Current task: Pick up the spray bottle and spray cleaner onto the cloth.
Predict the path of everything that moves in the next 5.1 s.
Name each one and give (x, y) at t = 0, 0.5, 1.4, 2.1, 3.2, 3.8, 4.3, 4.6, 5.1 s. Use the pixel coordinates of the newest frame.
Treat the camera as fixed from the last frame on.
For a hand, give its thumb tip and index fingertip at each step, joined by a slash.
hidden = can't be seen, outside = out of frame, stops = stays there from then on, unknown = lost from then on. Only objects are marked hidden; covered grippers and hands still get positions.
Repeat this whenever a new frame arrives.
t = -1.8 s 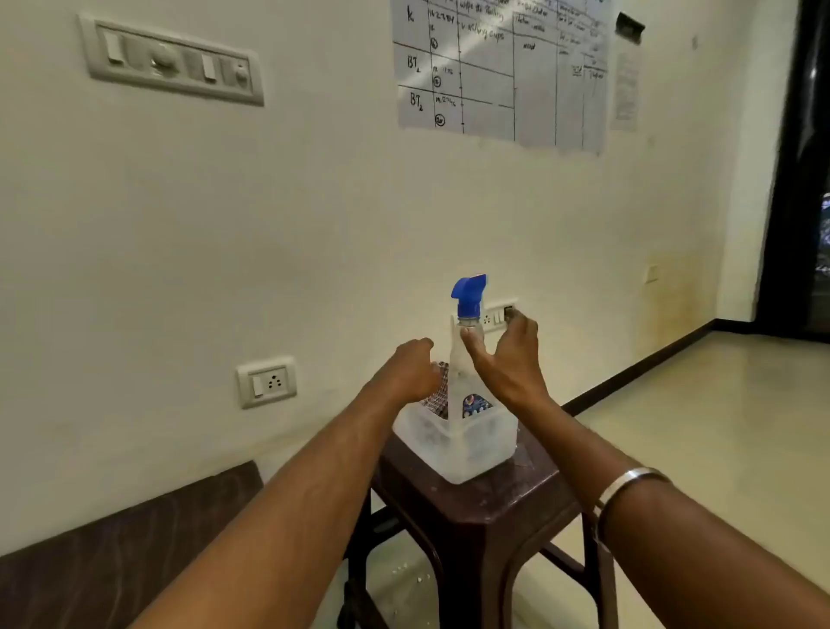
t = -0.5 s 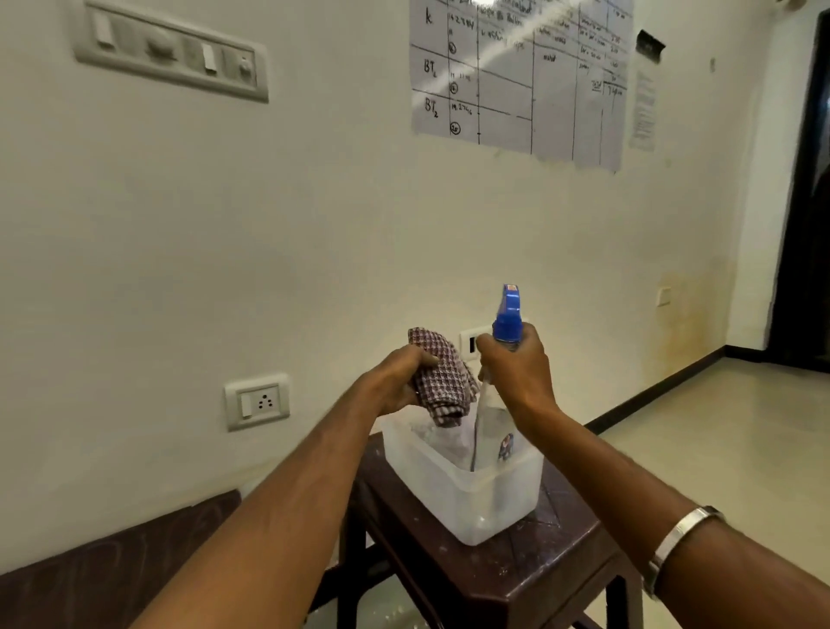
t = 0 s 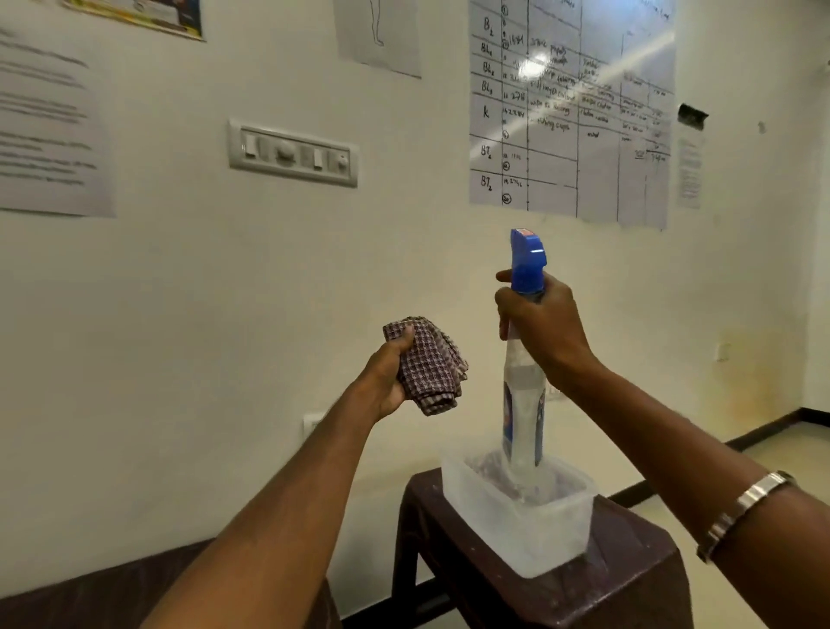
clear spray bottle with blue nozzle: (525, 372) (396, 546) (397, 577) (410, 597) (403, 602) (440, 582) (468, 449) (496, 391) (549, 412)
checkered cloth: (428, 364) (358, 407) (345, 423) (341, 430) (335, 433) (353, 428) (413, 404) (451, 373) (495, 403)
left hand: (415, 331)/(435, 344) (348, 373)/(380, 383) (328, 384)/(356, 394) (322, 389)/(349, 399) (316, 389)/(345, 402) (332, 385)/(360, 398) (389, 355)/(410, 372) (435, 322)/(447, 340) (481, 355)/(481, 368)
right hand: (496, 292)/(499, 278) (352, 444)/(357, 453) (341, 478)/(348, 484) (359, 498)/(361, 497) (352, 508)/(360, 515) (396, 486)/(396, 493) (430, 350)/(437, 355) (465, 295)/(479, 309) (531, 315)/(555, 325)

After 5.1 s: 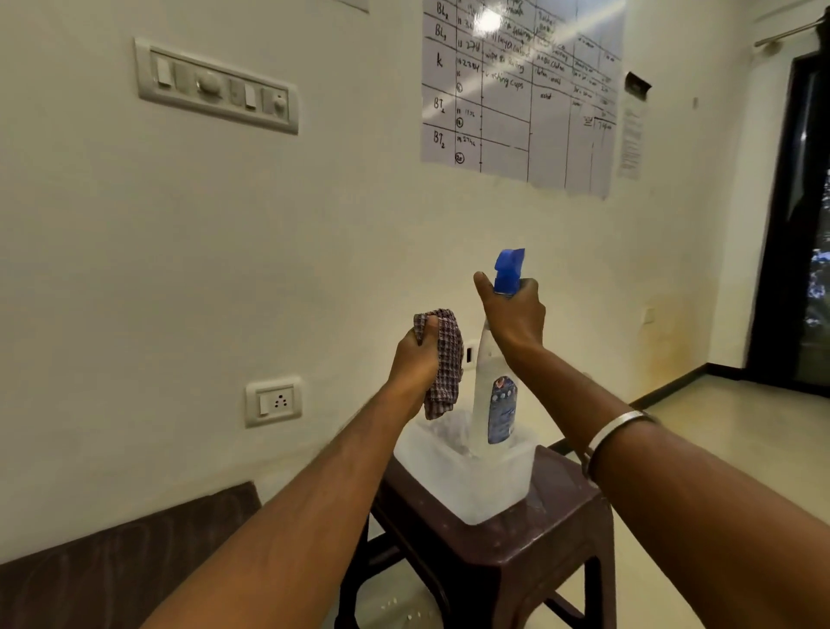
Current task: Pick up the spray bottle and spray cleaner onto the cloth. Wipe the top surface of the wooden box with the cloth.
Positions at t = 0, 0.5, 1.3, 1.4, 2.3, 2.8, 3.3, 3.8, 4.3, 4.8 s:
clear spray bottle with blue nozzle: (497, 367) (492, 417) (486, 420) (486, 420) (486, 420) hidden hidden hidden hidden hidden
checkered cloth: (445, 361) (448, 389) (426, 371) (416, 375) (228, 497) (223, 498) (227, 475) (230, 485) (215, 491) (195, 495)
left hand: (431, 313)/(431, 327) (436, 343)/(442, 358) (408, 322)/(423, 339) (399, 322)/(415, 339) (175, 501)/(170, 493) (145, 619)/(133, 594) (156, 628)/(133, 613) stops
right hand: (482, 272)/(505, 282) (475, 335)/(503, 343) (452, 342)/(478, 297) (425, 341)/(455, 302) (212, 482)/(228, 453) (233, 502)/(229, 492) (233, 481)/(238, 471) (226, 499)/(229, 478) (210, 500)/(220, 483) (194, 503)/(204, 497)

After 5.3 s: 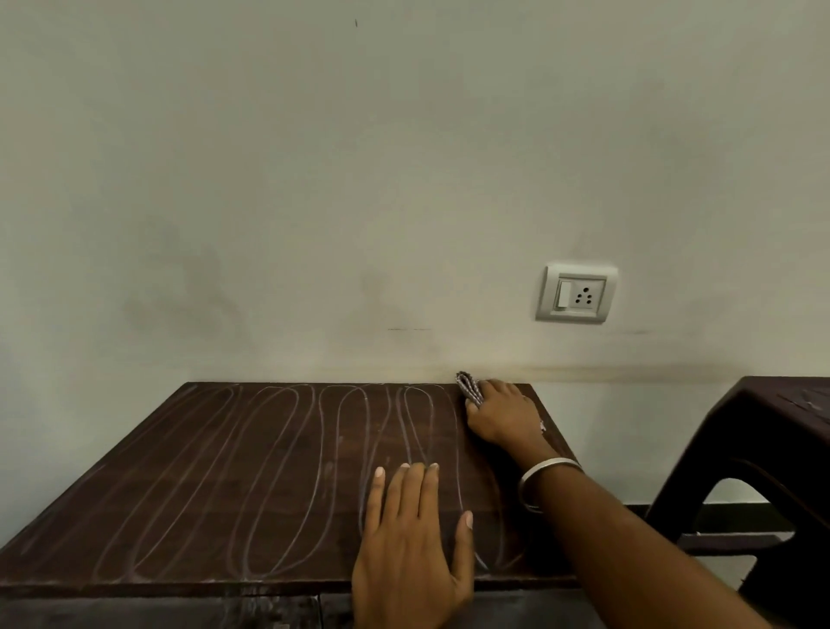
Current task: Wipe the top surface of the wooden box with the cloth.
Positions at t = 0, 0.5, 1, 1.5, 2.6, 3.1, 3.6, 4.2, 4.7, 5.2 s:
checkered cloth: (471, 389) (483, 397) (519, 409) (507, 422) (496, 464) (548, 480) (497, 493) (470, 492) (453, 475) (479, 467)
left hand: (465, 525)/(433, 481) (467, 523)/(436, 471) (415, 517)/(394, 460) (414, 518)/(392, 464) (416, 519)/(390, 463) (387, 517)/(367, 461) (381, 517)/(362, 460) (374, 517)/(356, 462) (378, 516)/(360, 462) (381, 518)/(362, 464)
right hand: (468, 398)/(478, 381) (482, 407)/(494, 387) (516, 420)/(529, 399) (505, 435)/(516, 411) (493, 478)/(513, 440) (544, 497)/(563, 459) (497, 511)/(513, 463) (465, 508)/(483, 458) (448, 488)/(467, 444) (477, 477)/(494, 437)

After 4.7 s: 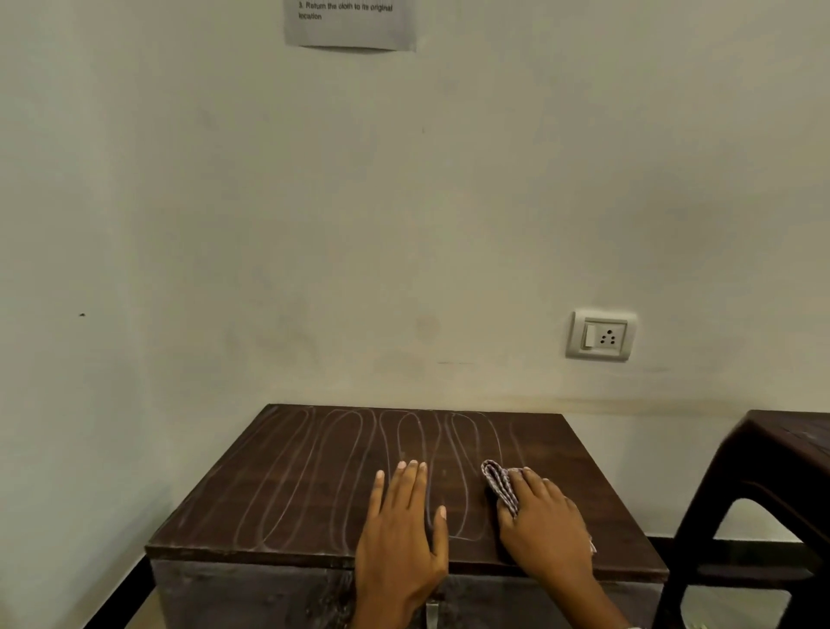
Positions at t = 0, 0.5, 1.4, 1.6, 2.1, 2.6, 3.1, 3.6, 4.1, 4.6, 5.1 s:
checkered cloth: (502, 485) (523, 480) (493, 462) (494, 461) (489, 450) (507, 440) (512, 430) (498, 419) (476, 408) (463, 407) (469, 409)
left hand: (445, 513)/(426, 471) (446, 515)/(428, 473) (444, 513)/(425, 473) (444, 511)/(424, 472) (445, 510)/(424, 469) (443, 508)/(424, 466) (445, 508)/(426, 467) (445, 509)/(428, 468) (446, 509)/(427, 464) (417, 504)/(404, 465) (417, 503)/(402, 465)
right hand: (499, 494)/(512, 460) (522, 487)/(535, 456) (491, 471)/(503, 442) (494, 472)/(502, 443) (487, 461)/(498, 435) (506, 451)/(516, 430) (511, 439)/(521, 422) (501, 433)/(506, 415) (477, 416)/(478, 407) (463, 416)/(468, 404) (469, 417)/(475, 402)

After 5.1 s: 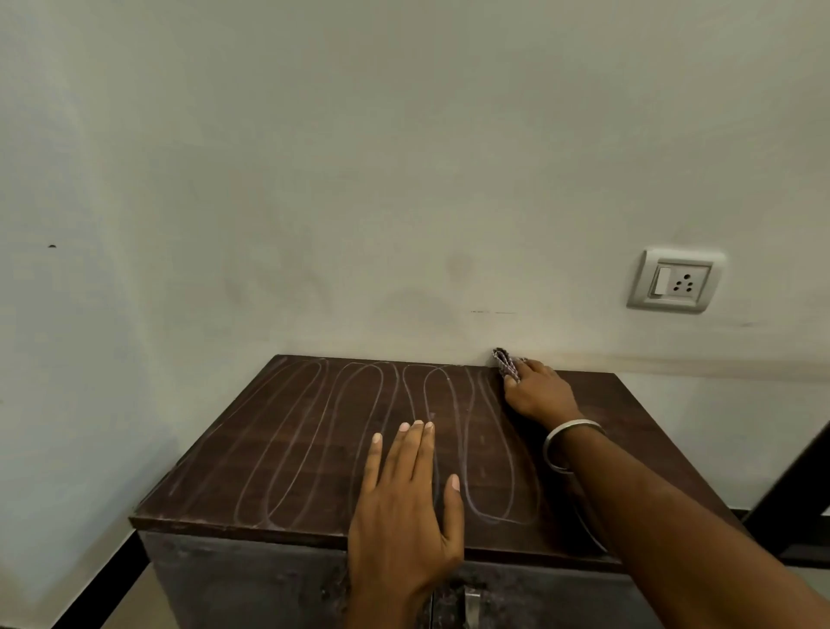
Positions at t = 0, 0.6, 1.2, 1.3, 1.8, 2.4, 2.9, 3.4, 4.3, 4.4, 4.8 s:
checkered cloth: (507, 366) (523, 370) (506, 384) (524, 384) (480, 399) (470, 414) (498, 422) (550, 428) (522, 464) (488, 470) (581, 475)
left hand: (456, 478)/(435, 430) (456, 478)/(433, 431) (454, 478)/(430, 425) (454, 478)/(430, 427) (453, 480)/(429, 425) (436, 482)/(419, 417) (435, 483)/(418, 420) (435, 483)/(416, 421) (434, 484)/(417, 422) (433, 484)/(416, 419) (386, 476)/(373, 415)
right hand: (508, 375)/(513, 357) (521, 381)/(529, 363) (507, 396)/(516, 372) (524, 398)/(534, 375) (482, 414)/(491, 386) (471, 431)/(482, 398) (497, 440)/(511, 406) (551, 447)/(565, 417) (515, 485)/(538, 443) (487, 492)/(510, 445) (580, 500)/(601, 461)

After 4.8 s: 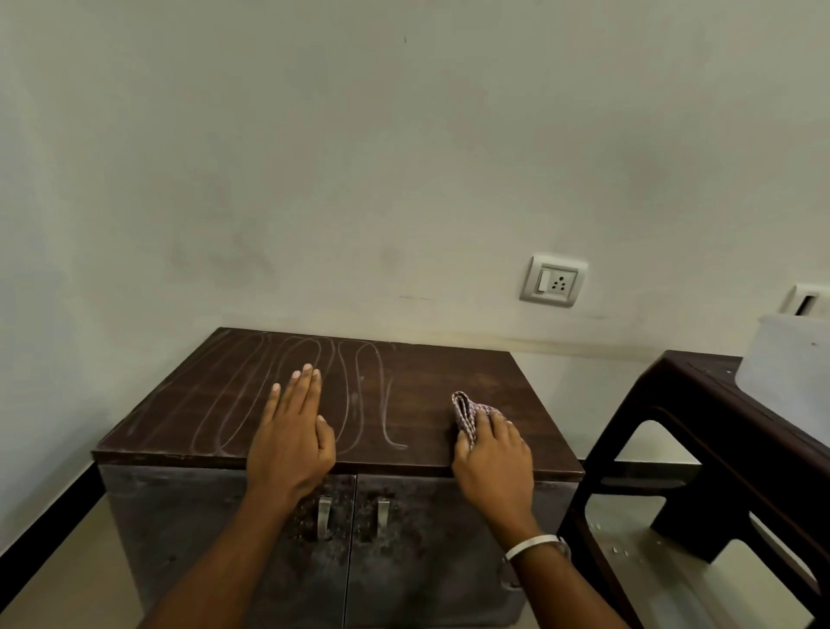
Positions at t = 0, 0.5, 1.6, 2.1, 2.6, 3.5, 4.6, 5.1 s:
checkered cloth: (467, 415) (355, 415) (392, 385) (399, 372) (377, 362) (395, 345) (340, 336) (336, 344)
left hand: (321, 415)/(312, 372) (301, 415)/(293, 372) (303, 413)/(296, 369) stops
right hand: (463, 430)/(482, 406) (345, 432)/(372, 399) (386, 398)/(404, 375) (395, 386)/(410, 366) (376, 375)/(390, 356) (392, 356)/(407, 344) (338, 346)/(351, 334) (335, 355)/(349, 339)

